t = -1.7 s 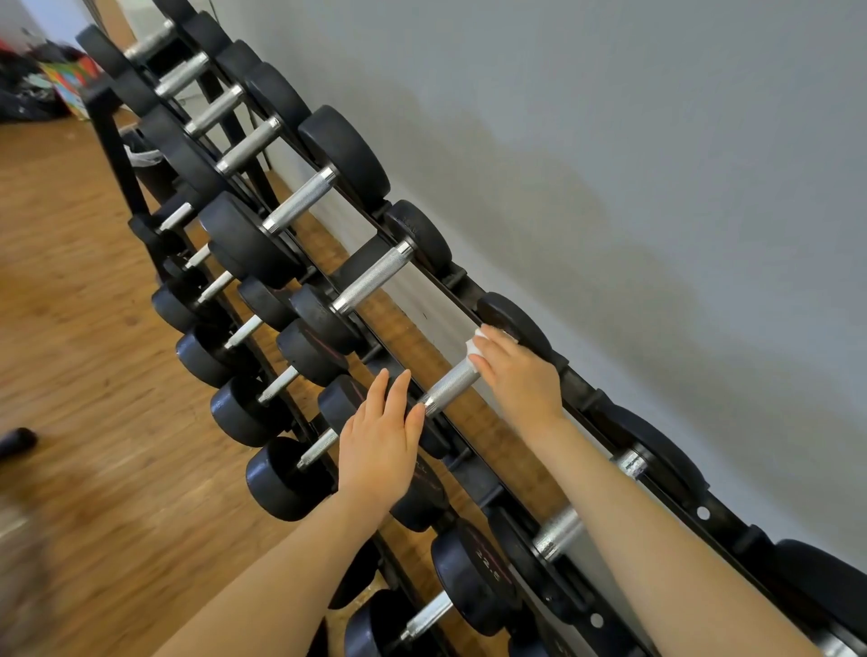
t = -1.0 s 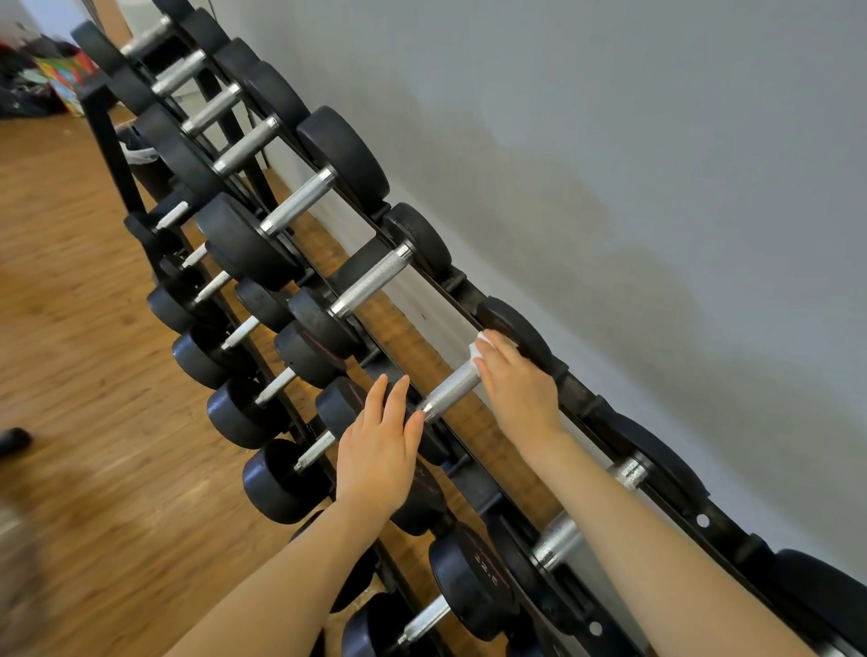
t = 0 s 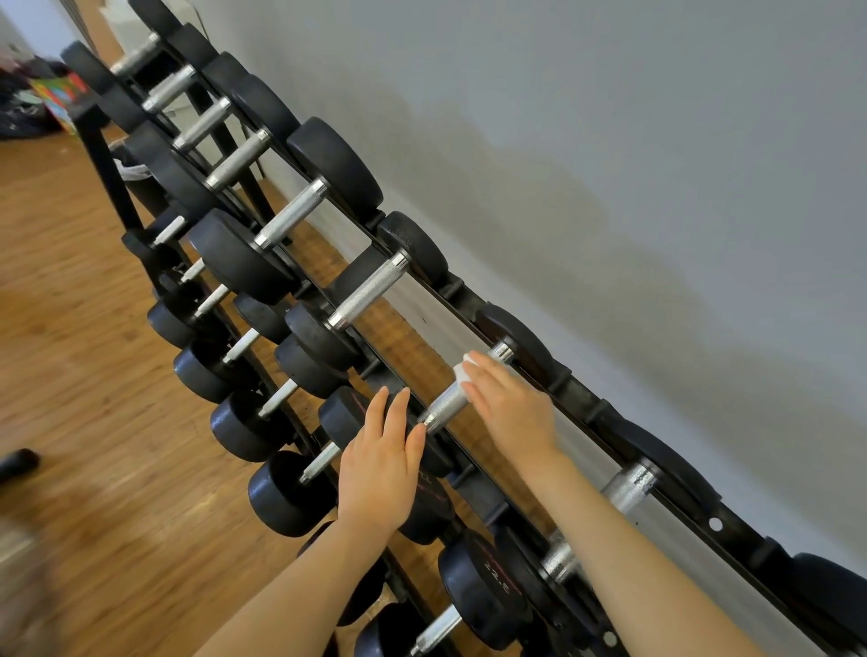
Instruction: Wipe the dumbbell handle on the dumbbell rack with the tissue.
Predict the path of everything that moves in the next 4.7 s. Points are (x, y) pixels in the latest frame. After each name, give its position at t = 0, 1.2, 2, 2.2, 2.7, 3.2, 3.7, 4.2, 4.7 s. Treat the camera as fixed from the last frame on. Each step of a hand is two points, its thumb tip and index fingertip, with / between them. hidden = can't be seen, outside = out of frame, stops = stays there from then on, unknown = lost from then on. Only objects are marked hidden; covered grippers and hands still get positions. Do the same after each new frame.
white tissue: (465, 370) (484, 360) (479, 365) (478, 366) (490, 366) (491, 362) (496, 360) (496, 363) (485, 380)
right hand: (466, 397)/(467, 367) (479, 382)/(486, 354) (476, 383)/(484, 361) (481, 375)/(486, 360) (486, 380)/(497, 363) (480, 377)/(496, 360) (487, 372)/(504, 355) (483, 372)/(500, 361) (470, 384)/(489, 375)

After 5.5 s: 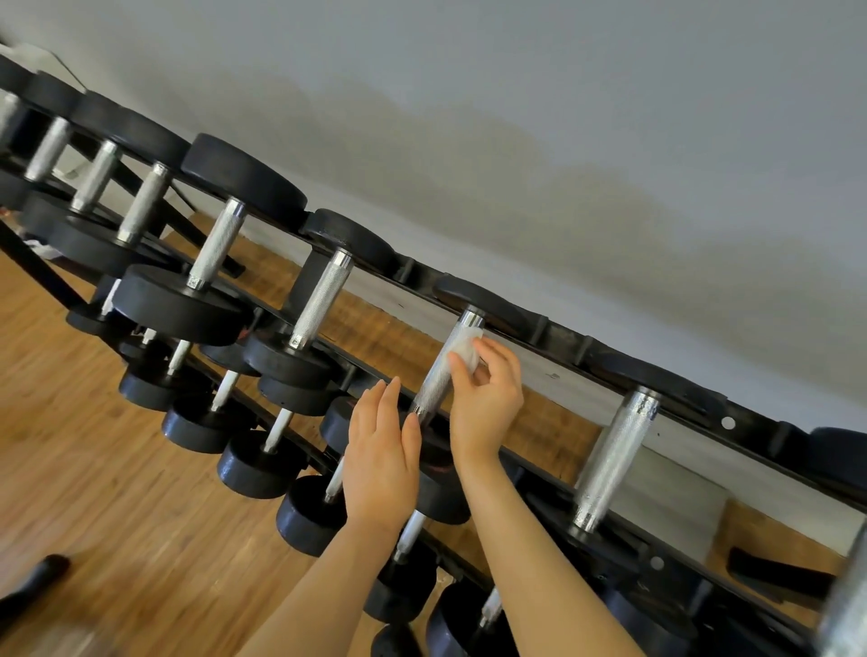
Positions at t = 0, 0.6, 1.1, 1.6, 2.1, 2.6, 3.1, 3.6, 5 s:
white tissue: (465, 348) (461, 355) (443, 364) (440, 368) (432, 383) (433, 378) (425, 392) (434, 378) (431, 396)
right hand: (454, 355)/(471, 339) (449, 366)/(466, 347) (446, 371)/(449, 351) (454, 380)/(445, 352) (443, 387)/(431, 368) (442, 383)/(430, 360) (438, 395)/(421, 374) (439, 388)/(440, 371) (441, 403)/(437, 385)

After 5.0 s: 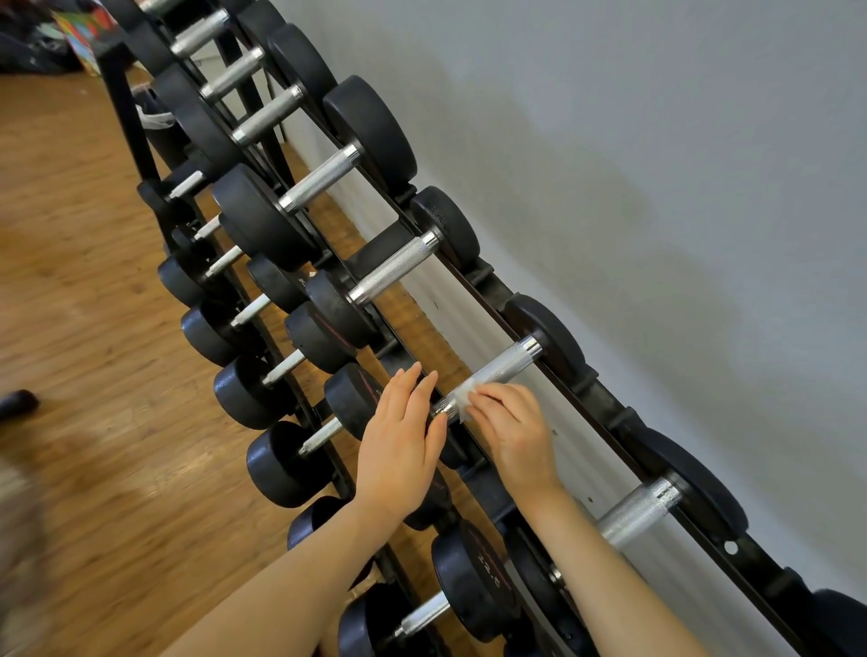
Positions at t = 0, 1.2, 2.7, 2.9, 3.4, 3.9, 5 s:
white tissue: (463, 398) (445, 406) (456, 399) (450, 404) (468, 402) (451, 409) (455, 398)
left hand: (440, 410)/(429, 370) (436, 429)/(415, 377) stops
right hand: (471, 408)/(473, 390) (470, 421)/(447, 391) (459, 410)/(465, 386) (453, 416)/(457, 399) (475, 411)/(474, 398) (455, 422)/(455, 404) (463, 417)/(460, 387)

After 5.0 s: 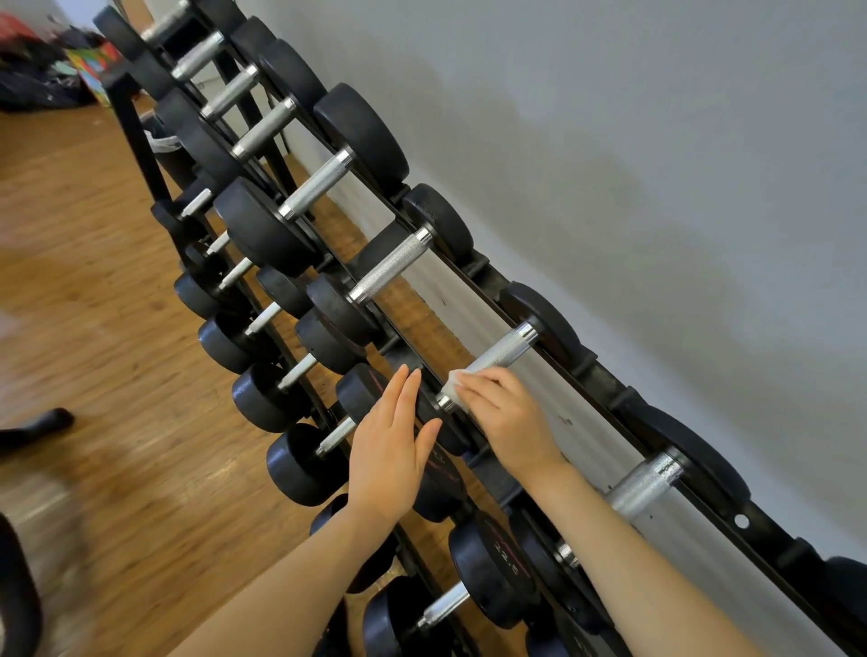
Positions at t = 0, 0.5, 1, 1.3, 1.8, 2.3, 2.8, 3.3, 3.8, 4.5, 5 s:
white tissue: (455, 387) (515, 409) (609, 498) (614, 500) (628, 483) (623, 472) (607, 485) (632, 476) (602, 499) (607, 496) (632, 489)
left hand: (436, 419)/(413, 370) (467, 437)/(450, 381) (557, 568)/(537, 492) (577, 582)/(547, 504) (587, 595)/(546, 510) (584, 591)/(544, 512) stops
right hand: (464, 405)/(459, 377) (520, 429)/(520, 397) (612, 527)/(614, 496) (619, 525)/(620, 499) (633, 520)/(639, 484) (632, 516)/(636, 470) (614, 527)/(617, 477) (637, 497)/(638, 462) (612, 527)/(603, 486) (616, 530)/(605, 485) (641, 520)/(639, 481)

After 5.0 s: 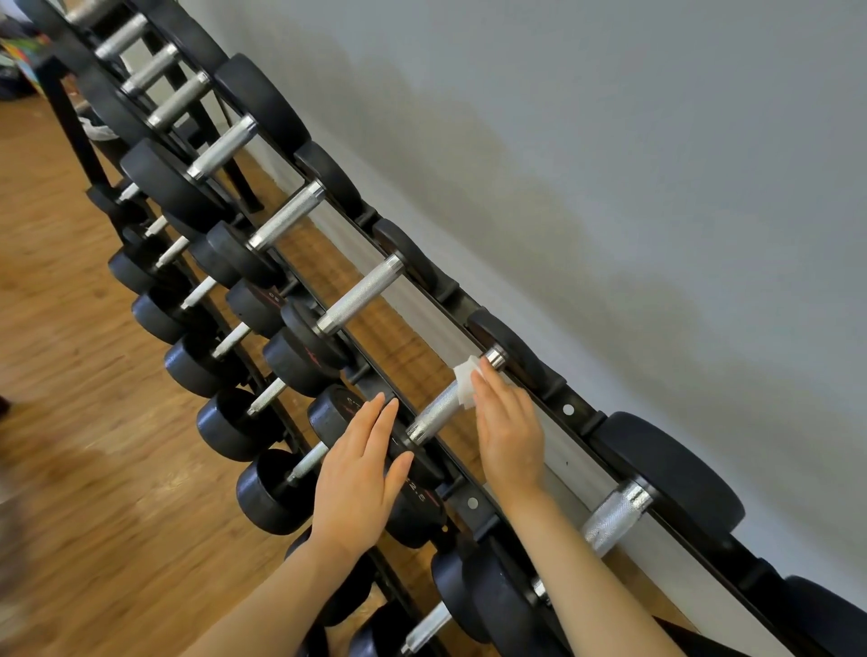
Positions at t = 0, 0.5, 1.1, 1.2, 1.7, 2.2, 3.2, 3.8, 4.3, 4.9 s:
white tissue: (467, 379) (480, 370) (482, 361) (479, 364) (478, 369) (475, 379) (482, 377) (481, 382) (465, 387) (459, 393)
left hand: (409, 449)/(392, 401) (409, 453)/(393, 404) (406, 458)/(401, 401) (406, 457)/(400, 398) (404, 456)/(395, 399) (403, 456)/(395, 398) (407, 453)/(414, 410) stops
right hand: (470, 400)/(476, 375) (469, 411)/(490, 372) (475, 377)/(489, 360) (472, 380)/(487, 363) (472, 386)/(485, 370) (465, 391)/(484, 375) (471, 387)/(493, 371) (469, 392)/(487, 377) (461, 401)/(473, 385) (453, 404)/(463, 389)

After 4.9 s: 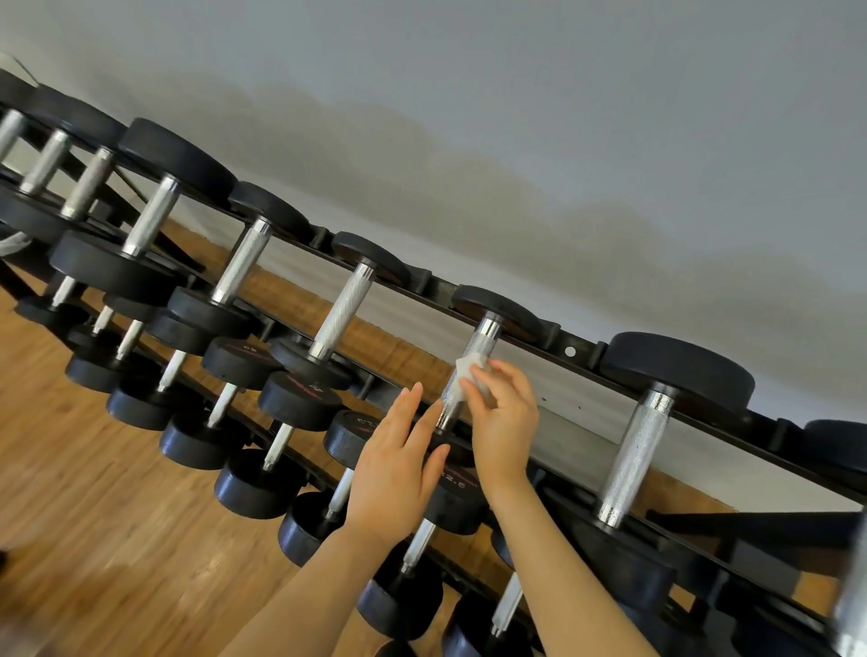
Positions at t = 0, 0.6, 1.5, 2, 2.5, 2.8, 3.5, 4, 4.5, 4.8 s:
white tissue: (469, 370) (457, 369) (451, 377) (448, 388) (450, 382) (444, 397) (456, 377) (465, 375) (460, 389) (460, 392)
left hand: (444, 443)/(435, 402) (440, 448)/(423, 403) (439, 448)/(423, 409) (439, 451)/(422, 411) (438, 451)/(421, 412) (440, 449)/(423, 412) (440, 449)/(422, 413) (403, 431)/(384, 386) (341, 368)/(339, 326) (342, 370)/(343, 331)
right hand: (467, 381)/(471, 365) (463, 385)/(461, 364) (463, 388)/(453, 368) (461, 405)/(447, 383) (459, 390)/(452, 372) (453, 404)/(445, 383) (465, 383)/(460, 364) (466, 388)/(468, 368) (457, 402)/(468, 383) (457, 404)/(468, 388)

